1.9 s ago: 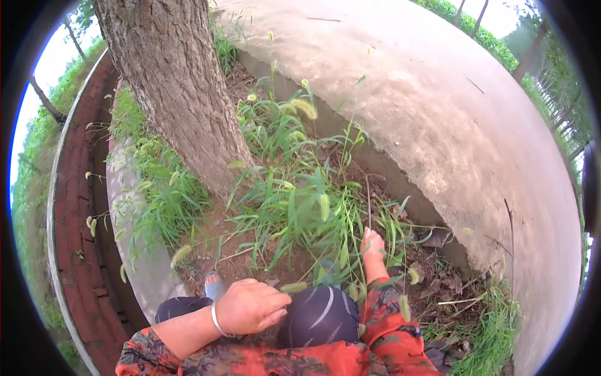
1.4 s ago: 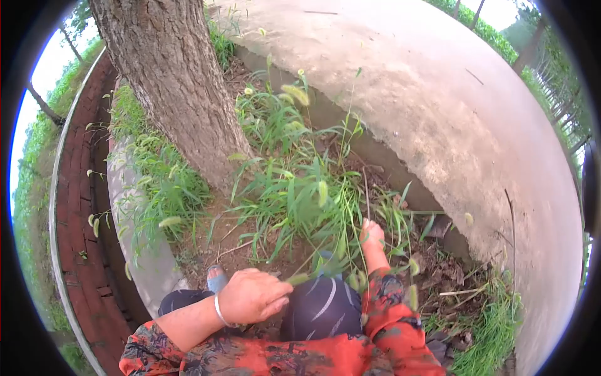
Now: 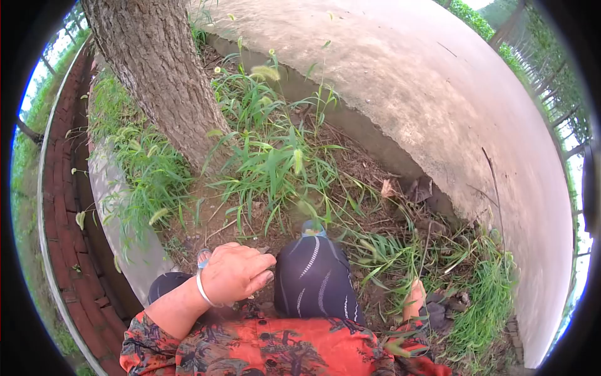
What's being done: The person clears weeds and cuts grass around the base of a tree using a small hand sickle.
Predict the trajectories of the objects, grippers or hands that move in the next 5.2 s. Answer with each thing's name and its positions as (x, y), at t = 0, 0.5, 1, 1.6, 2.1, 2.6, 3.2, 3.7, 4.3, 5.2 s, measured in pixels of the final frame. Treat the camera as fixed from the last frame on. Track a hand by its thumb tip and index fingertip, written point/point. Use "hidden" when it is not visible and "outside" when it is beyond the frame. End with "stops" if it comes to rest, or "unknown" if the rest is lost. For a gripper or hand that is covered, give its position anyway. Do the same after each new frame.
small hand sickle: (423, 258) (377, 212) (380, 222) (351, 175) (338, 214) (369, 202) (262, 252) (310, 172) (320, 144) (303, 199)
left hand: (267, 276)/(271, 263) (270, 272)/(272, 258) (269, 278)/(272, 265) (268, 272)/(272, 258) (273, 260)/(274, 249) (330, 249)/(339, 252) (270, 263)/(269, 264) (302, 203)/(305, 209) (313, 183)/(314, 186) (295, 221)/(298, 229)
right hand: (413, 278)/(410, 284) (374, 236)/(374, 239) (379, 249)/(379, 254) (345, 203)/(345, 210) (337, 239)/(340, 244) (358, 226)/(358, 212) (295, 267)/(291, 237) (415, 139)/(404, 130) (424, 141)/(413, 133) (428, 151)/(417, 143)

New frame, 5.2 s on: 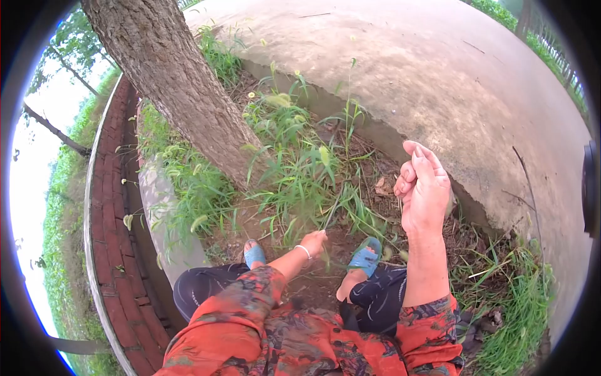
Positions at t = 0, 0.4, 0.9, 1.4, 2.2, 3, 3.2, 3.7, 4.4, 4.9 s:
small hand sickle: (332, 211) (340, 157) (350, 137) (345, 178) (339, 161) (335, 161) (333, 208) (330, 185) (330, 172) (334, 225)
bunch of green foxtail grass: (300, 180) (300, 180) (300, 180) (300, 180) (300, 180) (298, 191) (298, 206) (304, 209) (309, 205) (301, 218)
left hand: (323, 232)/(326, 240) (337, 179)/(337, 185) (346, 171)/(346, 182) (338, 204)/(339, 210) (339, 191)/(338, 196) (338, 181)/(341, 189) (336, 223)/(333, 225) (332, 211)/(334, 219) (332, 199)/(334, 202) (328, 247)/(322, 250)
right hand: (418, 151)/(408, 145) (414, 152)/(404, 146) (419, 154)/(408, 148) (411, 151)/(400, 147) (417, 148)/(405, 143) (416, 151)/(404, 145) (415, 148)/(404, 143) (401, 151)/(390, 145) stops

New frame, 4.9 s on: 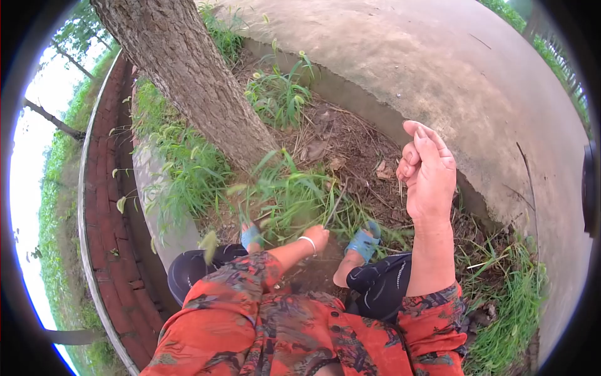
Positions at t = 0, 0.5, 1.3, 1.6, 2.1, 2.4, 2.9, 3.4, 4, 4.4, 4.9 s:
small hand sickle: (334, 207) (325, 156) (310, 164) (320, 201) (314, 149) (320, 200) (319, 168) (317, 160) (308, 178) (305, 194) (297, 153)
bunch of green foxtail grass: (300, 199) (309, 199) (311, 210) (308, 208) (317, 212) (310, 206) (313, 215) (314, 213) (318, 212) (312, 210) (313, 214)
left hand: (328, 230)/(321, 232) (328, 179)/(325, 184) (313, 191)/(312, 192) (315, 231)/(310, 229) (318, 180)/(313, 172) (312, 231)/(308, 224) (312, 196)/(308, 191) (314, 191)/(310, 182) (304, 201)/(301, 193) (306, 216)/(301, 216) (297, 174)/(295, 176)
right hand: (419, 133)/(408, 125) (408, 133)/(395, 126) (401, 132)/(388, 127) stops

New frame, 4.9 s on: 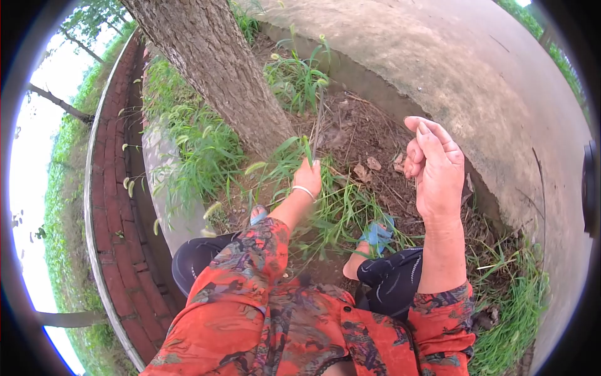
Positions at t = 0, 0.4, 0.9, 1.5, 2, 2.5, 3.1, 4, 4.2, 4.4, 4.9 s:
small hand sickle: (316, 139) (320, 175) (323, 138) (320, 186) (316, 146) (325, 178) (325, 165) (309, 160) (311, 177) (312, 193) (295, 202)
bunch of green foxtail grass: (331, 202) (330, 200) (338, 204) (337, 205) (337, 207) (337, 207) (338, 208) (331, 215) stops
left hand: (316, 160)/(312, 163) (321, 198)/(313, 199) (327, 167)/(325, 173) (322, 209)/(315, 210) (322, 172)/(318, 176) (325, 211)/(318, 213) (325, 191)/(320, 192) (308, 186)/(306, 192) (310, 206)/(305, 209) (310, 220)/(307, 223) (296, 225)/(293, 225)
right hand: (423, 126)/(409, 122) (421, 126)/(407, 119) (423, 122)/(409, 119) (422, 125)/(408, 122) (413, 124)/(398, 121) (414, 121)/(399, 120) (405, 127)/(392, 124) (407, 126)/(392, 124) (403, 126)/(389, 123) (401, 125)/(386, 123) (388, 123)/(375, 122)

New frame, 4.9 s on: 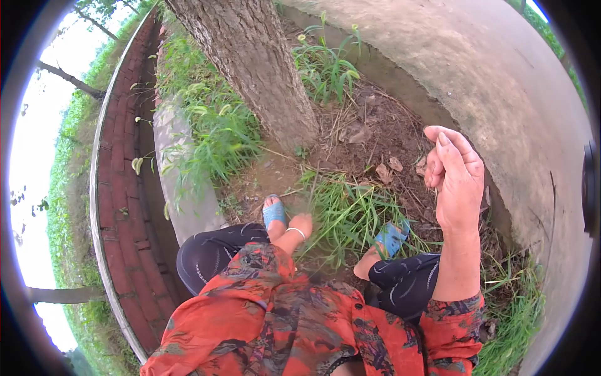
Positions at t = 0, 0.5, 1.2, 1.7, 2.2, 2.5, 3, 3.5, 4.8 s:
small hand sickle: (312, 195) (316, 180) (318, 181) (319, 186) (320, 192) (325, 170) (346, 219) (348, 226) (465, 247)
bunch of green foxtail grass: (347, 211) (347, 211) (347, 211) (347, 211) (347, 211) (347, 211) (358, 219) (363, 215) (450, 270)
left hand: (311, 219)/(307, 218) (313, 203)/(311, 205) (316, 202)/(317, 210) (318, 210)/(314, 217) (320, 212)/(316, 217) (322, 193)/(322, 203) (358, 241)/(357, 246) (348, 256)/(347, 256) (286, 180)/(292, 170)
right hand: (442, 136)/(427, 132) (432, 139)/(418, 135) (421, 139)/(407, 137) (427, 138)/(411, 135) (427, 140)/(412, 138) (426, 143)/(410, 141) (372, 178)/(369, 175) (341, 228)/(343, 238) (473, 272)/(475, 272)

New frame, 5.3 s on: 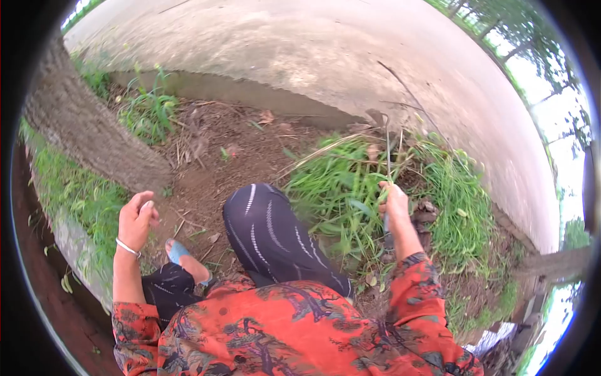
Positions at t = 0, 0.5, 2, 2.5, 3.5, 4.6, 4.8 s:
small hand sickle: (389, 162) (325, 202) (386, 195) (423, 209) (434, 223) (204, 123) (235, 156)
bunch of green foxtail grass: (340, 193) (316, 190) (364, 207) (366, 214) (366, 214) hidden hidden
long thin stick: (418, 102) (418, 102) (418, 102) (418, 102) (425, 186) (338, 156) (338, 156)
left hand: (150, 204)/(152, 197) (158, 202)/(162, 195) (166, 213)/(168, 205) (167, 215)/(168, 208) (178, 215)/(178, 208) (201, 242)/(195, 232) (191, 244)/(186, 234)
right hand: (391, 184)/(380, 188) (345, 210)/(346, 207) (371, 221)/(369, 221) (414, 217)/(412, 220) (427, 228)/(422, 232) (214, 141)/(221, 143) (246, 173)/(255, 173)

